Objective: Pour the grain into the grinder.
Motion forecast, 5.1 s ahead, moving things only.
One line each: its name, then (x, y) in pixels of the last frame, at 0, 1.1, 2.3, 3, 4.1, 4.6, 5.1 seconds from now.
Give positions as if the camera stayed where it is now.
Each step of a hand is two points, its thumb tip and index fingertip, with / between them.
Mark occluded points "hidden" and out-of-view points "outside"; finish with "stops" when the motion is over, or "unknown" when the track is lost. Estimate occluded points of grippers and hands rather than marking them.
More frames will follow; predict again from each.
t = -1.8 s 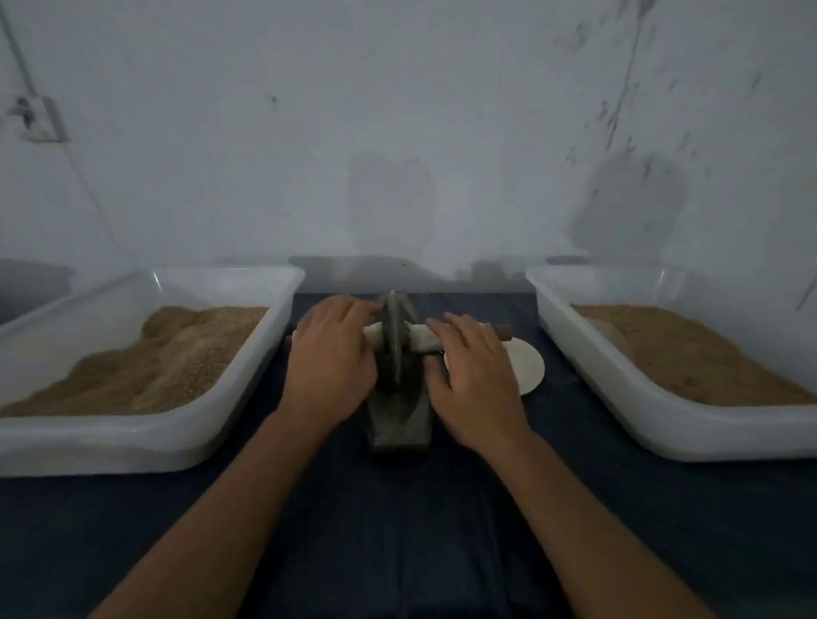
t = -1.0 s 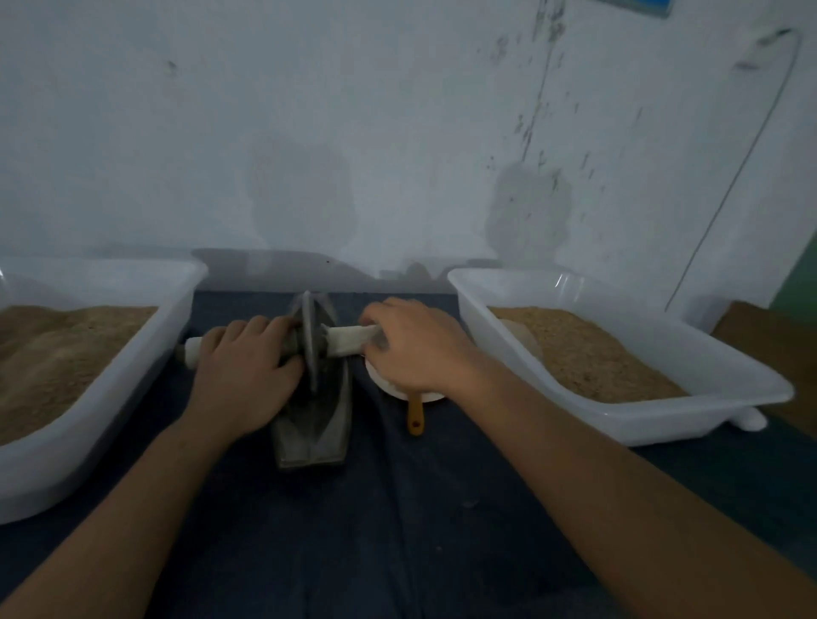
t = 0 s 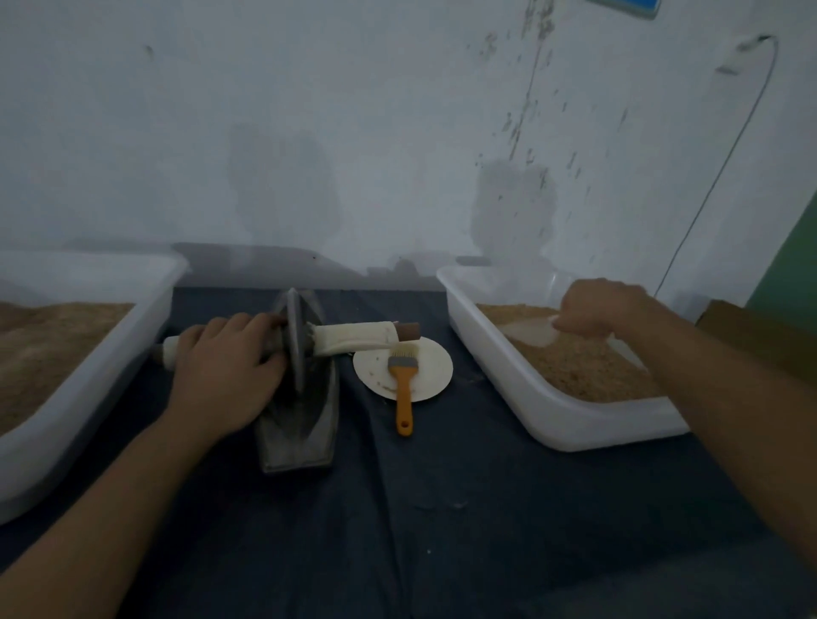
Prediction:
metal grinding wheel with white-wrapped handles: (296, 340) (294, 341) (272, 318) (253, 300) (253, 306) (252, 306) (264, 325)
clear plastic scoop: (534, 332) (534, 320) (543, 308) (401, 308) (332, 326) (379, 312) (535, 313)
left hand: (275, 355)/(278, 327) (279, 363)/(276, 333) (270, 333)/(259, 326) (244, 317)/(236, 316) (247, 319)/(240, 314) (246, 320)/(239, 318) (257, 337)/(249, 321)
right hand: (556, 318)/(581, 327) (549, 319)/(559, 322) (578, 316)/(574, 320) (448, 306)/(437, 306) (373, 297)/(362, 293) (427, 302)/(419, 302) (565, 310)/(568, 319)

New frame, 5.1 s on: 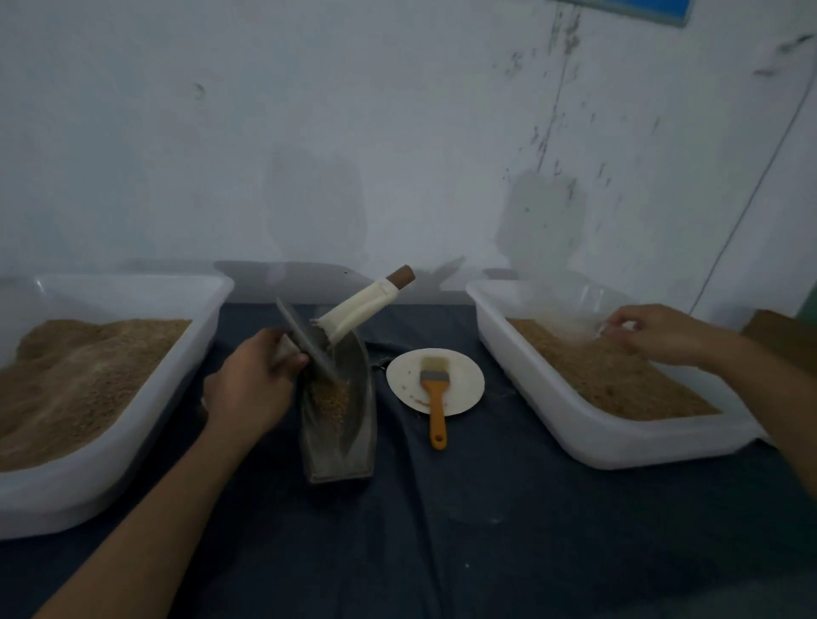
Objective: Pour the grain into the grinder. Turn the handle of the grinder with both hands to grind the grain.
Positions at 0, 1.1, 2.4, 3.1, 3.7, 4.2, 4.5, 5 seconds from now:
metal grinding wheel with white-wrapped handles: (308, 342) (333, 356) (334, 374) (332, 379) (337, 360) (344, 330) (330, 375) (332, 337)
left hand: (302, 353)/(293, 338) (322, 366)/(314, 346) (302, 371)/(292, 381) (303, 377)/(291, 383) (308, 352)/(300, 352) (308, 308)/(299, 323) (307, 354)/(295, 373) (298, 322)/(290, 333)
right hand: (601, 326)/(605, 335) (356, 317)/(386, 349) (373, 338)/(393, 374) (371, 345)/(390, 373) (371, 332)/(384, 357) (376, 316)/(385, 318) (369, 350)/(386, 372) (365, 309)/(376, 323)

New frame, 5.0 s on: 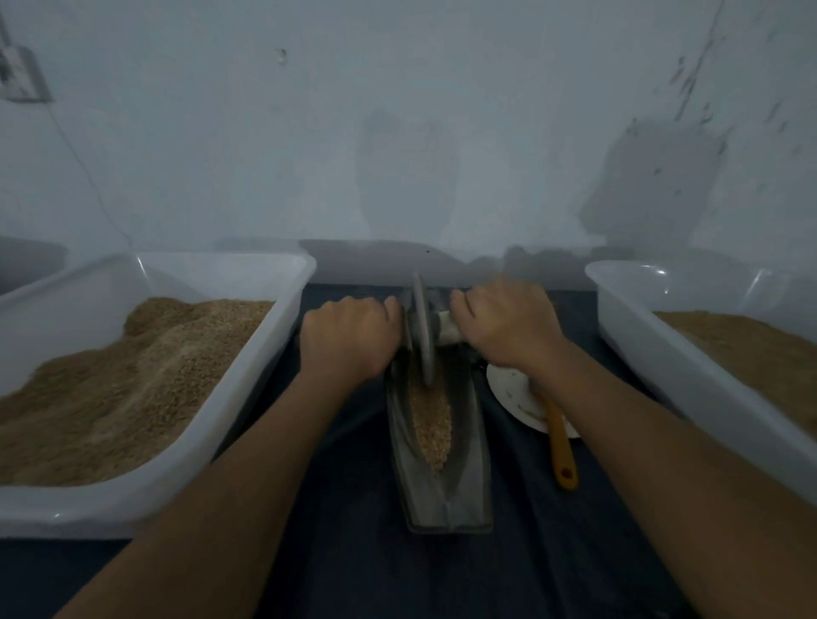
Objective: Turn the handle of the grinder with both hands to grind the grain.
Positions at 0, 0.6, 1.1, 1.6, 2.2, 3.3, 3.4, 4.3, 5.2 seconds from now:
metal grinding wheel with white-wrapped handles: (423, 328) (427, 320) (421, 349) (424, 381) (422, 356) (424, 349) (429, 327) (432, 331) (433, 371)
left hand: (384, 309)/(374, 321) (388, 293)/(377, 312) (378, 333)/(366, 339) (387, 357)/(374, 385) (387, 351)/(378, 348) (388, 333)/(372, 349) (386, 304)/(373, 324) (387, 299)/(379, 317) (391, 349)/(375, 378)
right hand: (462, 295)/(475, 312) (471, 283)/(488, 317) (472, 308)/(484, 343) (479, 357)/(501, 382) (474, 327)/(488, 352) (460, 312)/(481, 342) (460, 293)/(480, 323) (473, 312)/(486, 322) (474, 334)/(488, 367)

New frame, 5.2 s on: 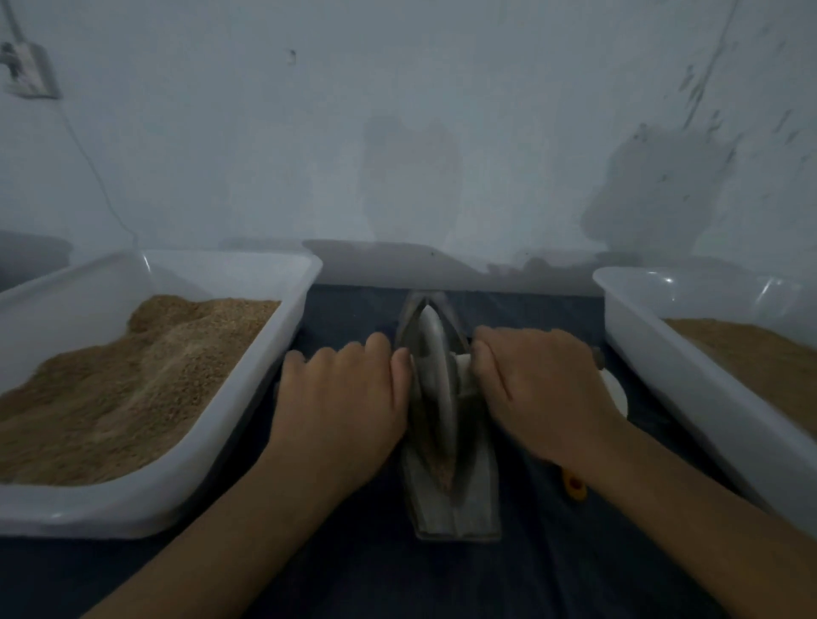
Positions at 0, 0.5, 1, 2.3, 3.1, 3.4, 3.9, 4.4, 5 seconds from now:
metal grinding wheel with white-wrapped handles: (439, 376) (444, 329) (431, 355) (441, 379) (433, 345) (430, 350) (436, 329) (434, 368) (433, 385)
left hand: (397, 354)/(381, 382) (400, 289)/(381, 313) (389, 339)/(377, 346) (387, 348)/(373, 374) (383, 321)/(374, 342) (387, 336)/(376, 345) (389, 301)/(372, 319) (389, 349)/(377, 369) (386, 363)/(372, 395)
right hand: (482, 339)/(495, 373) (477, 318)/(488, 320) (470, 318)/(496, 352) (491, 339)/(512, 386) (479, 321)/(496, 341) (469, 313)/(482, 337) (472, 300)/(481, 318) (482, 330)/(495, 362) (486, 356)/(506, 389)

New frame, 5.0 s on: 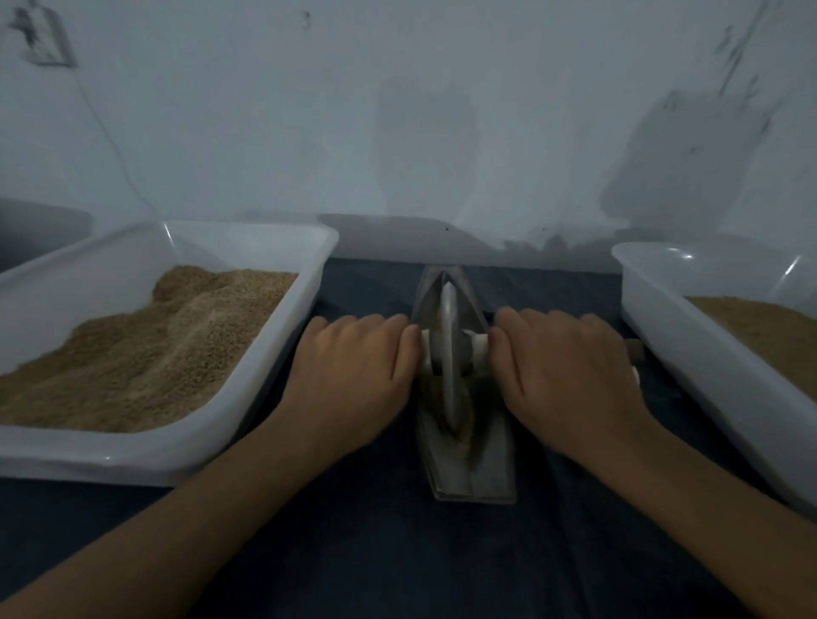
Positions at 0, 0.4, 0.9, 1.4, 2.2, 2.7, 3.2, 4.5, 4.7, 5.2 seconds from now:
metal grinding wheel with white-wrapped handles: (451, 351) (461, 315) (449, 302) (452, 343) (454, 313) (466, 363) (450, 326) (446, 313) (455, 358) (449, 306)
left hand: (405, 329)/(391, 360) (424, 276)/(402, 298) (404, 275)/(391, 293) (415, 320)/(397, 341) (417, 282)/(399, 301) (417, 332)/(402, 365) (412, 305)/(396, 324) (405, 284)/(394, 300) (405, 333)/(391, 358) (415, 281)/(399, 294)
right hand: (504, 324)/(523, 356) (500, 299)/(513, 312) (489, 271)/(503, 296) (499, 314)/(516, 348) (496, 287)/(510, 312) (511, 337)/(522, 374) (496, 302)/(518, 330) (495, 284)/(511, 302) (503, 334)/(520, 362) (490, 288)/(499, 297)

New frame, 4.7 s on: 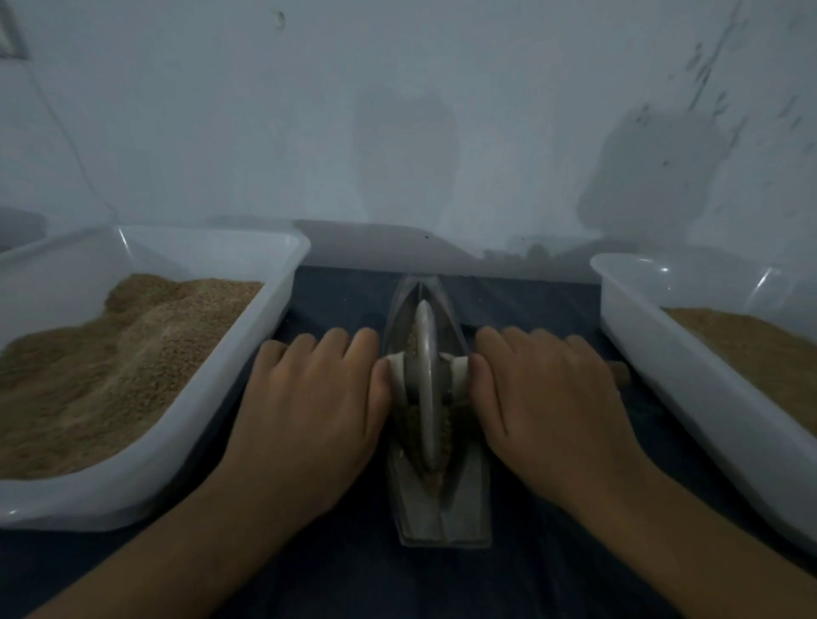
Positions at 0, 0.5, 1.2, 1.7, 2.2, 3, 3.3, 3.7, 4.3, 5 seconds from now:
metal grinding wheel with white-wrapped handles: (428, 379) (424, 320) (435, 324) (432, 320) (428, 375) (424, 352) (433, 324) (436, 365) (448, 381) (422, 342)
left hand: (374, 352)/(359, 379) (388, 293)/(372, 306) (391, 292)/(376, 311) (382, 290)/(371, 303) (374, 338)/(362, 369) (375, 326)/(362, 352) (383, 284)/(368, 306) (389, 327)/(374, 353) (399, 346)/(377, 380) (387, 326)/(371, 337)
right hand: (479, 353)/(497, 382) (467, 301)/(476, 310) (472, 306)/(489, 322) (465, 286)/(478, 310) (482, 344)/(501, 386) (470, 322)/(494, 352) (473, 311)/(483, 317) (485, 340)/(499, 377) (501, 362)/(507, 396) (477, 307)/(492, 336)

